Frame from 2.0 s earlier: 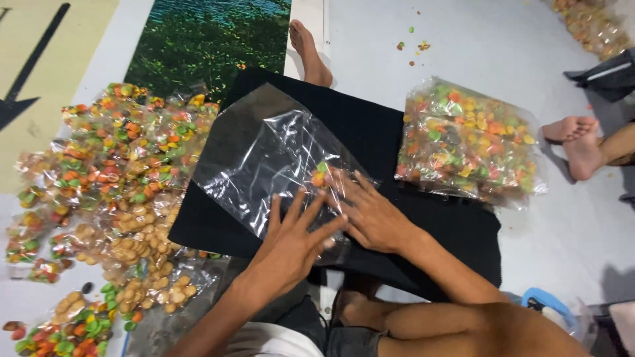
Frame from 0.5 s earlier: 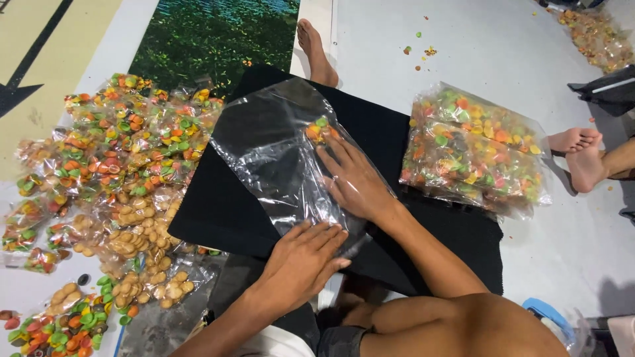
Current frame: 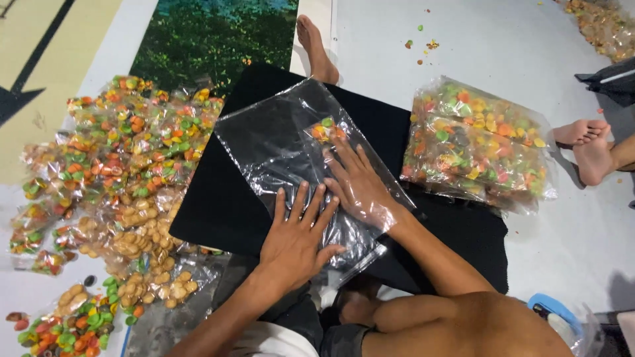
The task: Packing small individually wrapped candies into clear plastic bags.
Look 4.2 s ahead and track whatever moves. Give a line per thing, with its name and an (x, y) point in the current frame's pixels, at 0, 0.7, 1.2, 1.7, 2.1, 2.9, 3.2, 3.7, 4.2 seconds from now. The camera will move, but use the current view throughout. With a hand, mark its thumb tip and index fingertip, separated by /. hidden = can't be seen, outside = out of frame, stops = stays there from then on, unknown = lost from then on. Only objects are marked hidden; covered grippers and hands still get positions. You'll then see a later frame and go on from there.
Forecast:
large clear plastic bag: (310, 178) (324, 186) (326, 189) (330, 185) (334, 187) (325, 177) stops
small packet of mostly orange candies: (327, 132) (328, 120) (321, 107) (313, 100) (300, 104) (294, 98) stops
left hand: (345, 247)/(335, 199) (339, 243)/(323, 194) (338, 243)/(322, 196) (339, 242)/(322, 195) (304, 151)/(287, 111) (300, 143)/(283, 102) (300, 139)/(282, 101) (303, 140)/(286, 101) (286, 124)/(271, 90)
right hand: (328, 181)/(324, 153) (317, 172)/(313, 144) (309, 160)/(305, 131) (303, 157)/(300, 122) (299, 165)/(292, 133) (442, 228)/(431, 206) (321, 207)/(316, 169) (315, 229)/(308, 179) (316, 224)/(310, 175)

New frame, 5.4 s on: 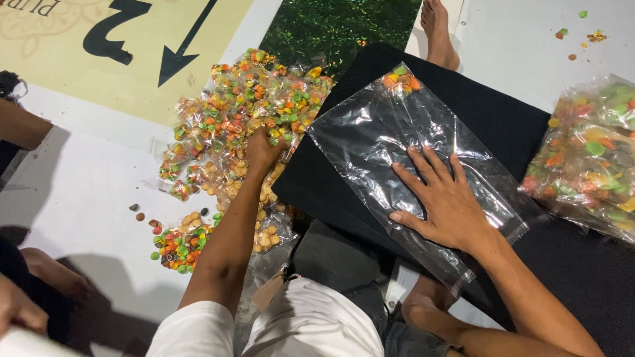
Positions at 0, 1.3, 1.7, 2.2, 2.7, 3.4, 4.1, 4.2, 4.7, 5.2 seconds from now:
large clear plastic bag: (417, 174) (417, 174) (417, 174) (417, 174) (417, 174) (417, 174) (387, 148) (385, 147) (387, 140) (396, 132)
small packet of mostly orange candies: (401, 81) (401, 81) (401, 81) (401, 81) (401, 81) (401, 81) (398, 62) (400, 60) stops
small packet of green and yellow candies: hidden (435, 141) (441, 149) (438, 152) (442, 156) (442, 157) (489, 143) (486, 145) (488, 146) (441, 180)
left hand: (287, 144)/(271, 137) (444, 149)/(435, 142) (442, 165)/(446, 136) (438, 172)/(455, 135) (441, 171)/(444, 153) (442, 157)/(446, 154) (408, 151)/(407, 140) (422, 164)/(415, 150) (433, 172)/(422, 171) (433, 134)/(427, 143)
right hand: (392, 217)/(394, 166) (439, 167)/(464, 132) (443, 162)/(453, 147) (447, 163)/(457, 135) (449, 165)/(452, 151) (433, 169)/(446, 149) (491, 150)/(514, 130) (486, 151)/(510, 135) (487, 153)/(512, 137) (455, 187)/(458, 178)

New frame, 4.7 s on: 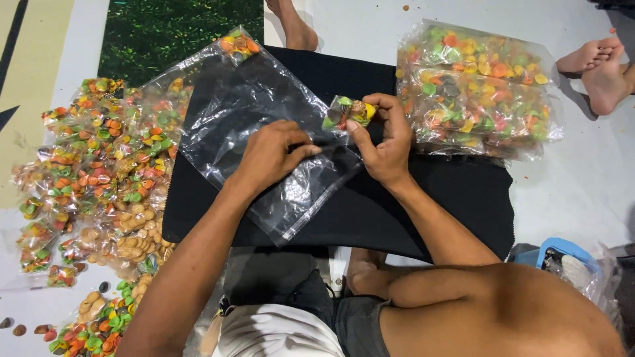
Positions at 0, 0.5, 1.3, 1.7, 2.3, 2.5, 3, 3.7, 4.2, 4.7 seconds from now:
large clear plastic bag: (256, 135) (257, 126) (256, 125) (252, 118) (256, 134) (260, 141) (263, 146) (280, 164) (283, 164) (286, 164)
small packet of mostly orange candies: (238, 45) (237, 44) (230, 42) (230, 42) (226, 55) (230, 65) (223, 69) (239, 68) stops
small packet of green and yellow candies: (348, 113) (318, 158) (299, 149) (288, 148) (268, 115) (271, 106) (257, 106) (267, 99) (267, 94) (268, 94)
left hand: (316, 151)/(307, 152) (300, 115)/(299, 125) (311, 196)/(298, 149) (295, 194)/(296, 169) (314, 219)/(327, 191) (318, 227)/(333, 199) (322, 230)/(339, 205) (278, 172)/(251, 130) (268, 153)/(247, 123) (248, 113)/(228, 84)
right hand: (349, 120)/(365, 99) (334, 161)/(333, 151) (315, 165)/(307, 157) (304, 174)/(299, 160) (295, 152)/(278, 121) (287, 145)/(278, 115) (280, 147)/(264, 120) (288, 149)/(270, 115) (278, 147)/(265, 110) (277, 144)/(269, 110)

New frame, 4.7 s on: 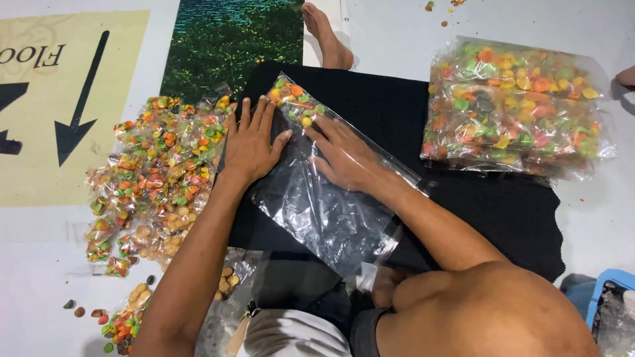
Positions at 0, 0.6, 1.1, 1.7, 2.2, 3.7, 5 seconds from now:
small packet of orange and yellow candies: hidden hidden hidden (154, 175) (139, 147) (347, 161) (352, 167)
left hand: (288, 129)/(271, 102) (287, 125)/(268, 95) (282, 115)/(269, 90) (164, 179)/(151, 170) (128, 147)/(125, 140) (346, 167)/(346, 152) (344, 153)/(350, 137)
right hand: (313, 158)/(307, 126) (338, 179)/(327, 143) (403, 182)/(390, 160) (336, 183)/(324, 162) (337, 183)/(324, 162) (361, 152)/(359, 147) (361, 155)/(358, 148)

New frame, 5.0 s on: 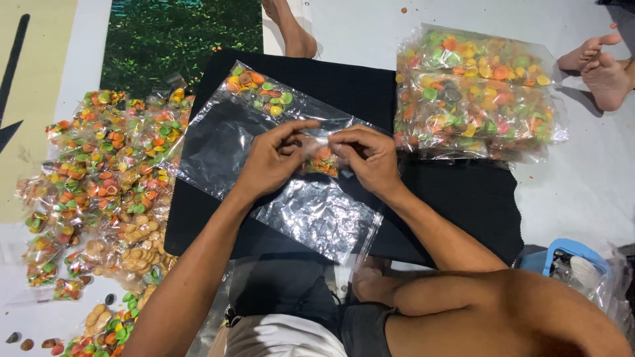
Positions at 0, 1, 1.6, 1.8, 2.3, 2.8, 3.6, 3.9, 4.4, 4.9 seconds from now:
small packet of orange and yellow candies: (321, 159) (328, 137) (317, 143) (319, 143) (326, 145) (326, 145) (362, 116) (366, 126) (372, 167) (373, 168)
left hand: (313, 145)/(318, 128) (318, 152)/(313, 127) (314, 146)/(307, 124) (319, 151)/(311, 121) (320, 152)/(313, 119) (326, 159)/(322, 131) (350, 203)/(340, 201) (337, 194)/(334, 198) (332, 204)/(329, 204) (330, 195)/(328, 199)
right hand: (330, 146)/(327, 140) (332, 148)/(333, 123) (335, 153)/(326, 150) (335, 151)/(338, 115) (334, 147)/(338, 128) (333, 144)/(334, 128) (371, 121)/(373, 113) (378, 128)/(382, 120) (375, 156)/(373, 152) (377, 158)/(375, 152)

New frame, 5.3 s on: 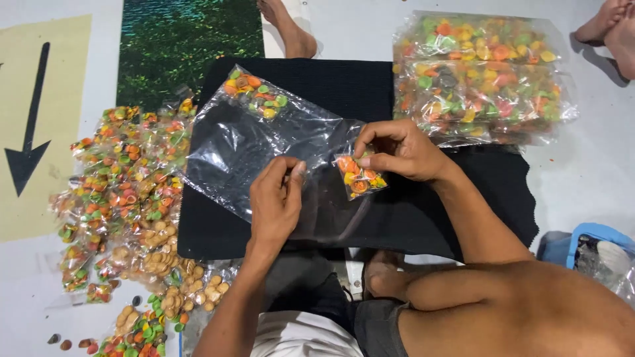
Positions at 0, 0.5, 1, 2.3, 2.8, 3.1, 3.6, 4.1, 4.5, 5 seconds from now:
large clear plastic bag: (278, 159) (282, 152) (298, 179) (289, 180) (293, 178) (293, 174) (293, 170) (295, 178) stops
small packet of mostly orange candies: (240, 84) (240, 84) (250, 104) (234, 101) stops
small packet of green and yellow candies: (268, 102) (268, 102) (280, 121) (264, 117) stops
small packet of orange and yellow candies: (359, 175) (321, 173) (286, 171) (220, 132) (214, 133) stops
small packet of multicolored candies: hidden hidden hidden hidden hidden hidden hidden hidden (143, 148) (129, 114)
left hand: (299, 165)/(306, 173) (329, 158)/(330, 161) (363, 266)/(352, 200) (317, 248)/(338, 226) (287, 216)/(264, 166) (267, 182)/(236, 145) (270, 181)/(239, 145) (216, 151)/(200, 134) (171, 157)/(159, 147) (139, 119)/(133, 110)
right hand: (363, 164)/(358, 161) (336, 172)/(329, 165) (325, 180)/(308, 169) (262, 166)/(242, 137) (293, 171)/(276, 141) (295, 166)/(280, 130) (317, 172)/(299, 135) (320, 175)/(308, 140) (321, 174)/(306, 140) (337, 179)/(320, 145)

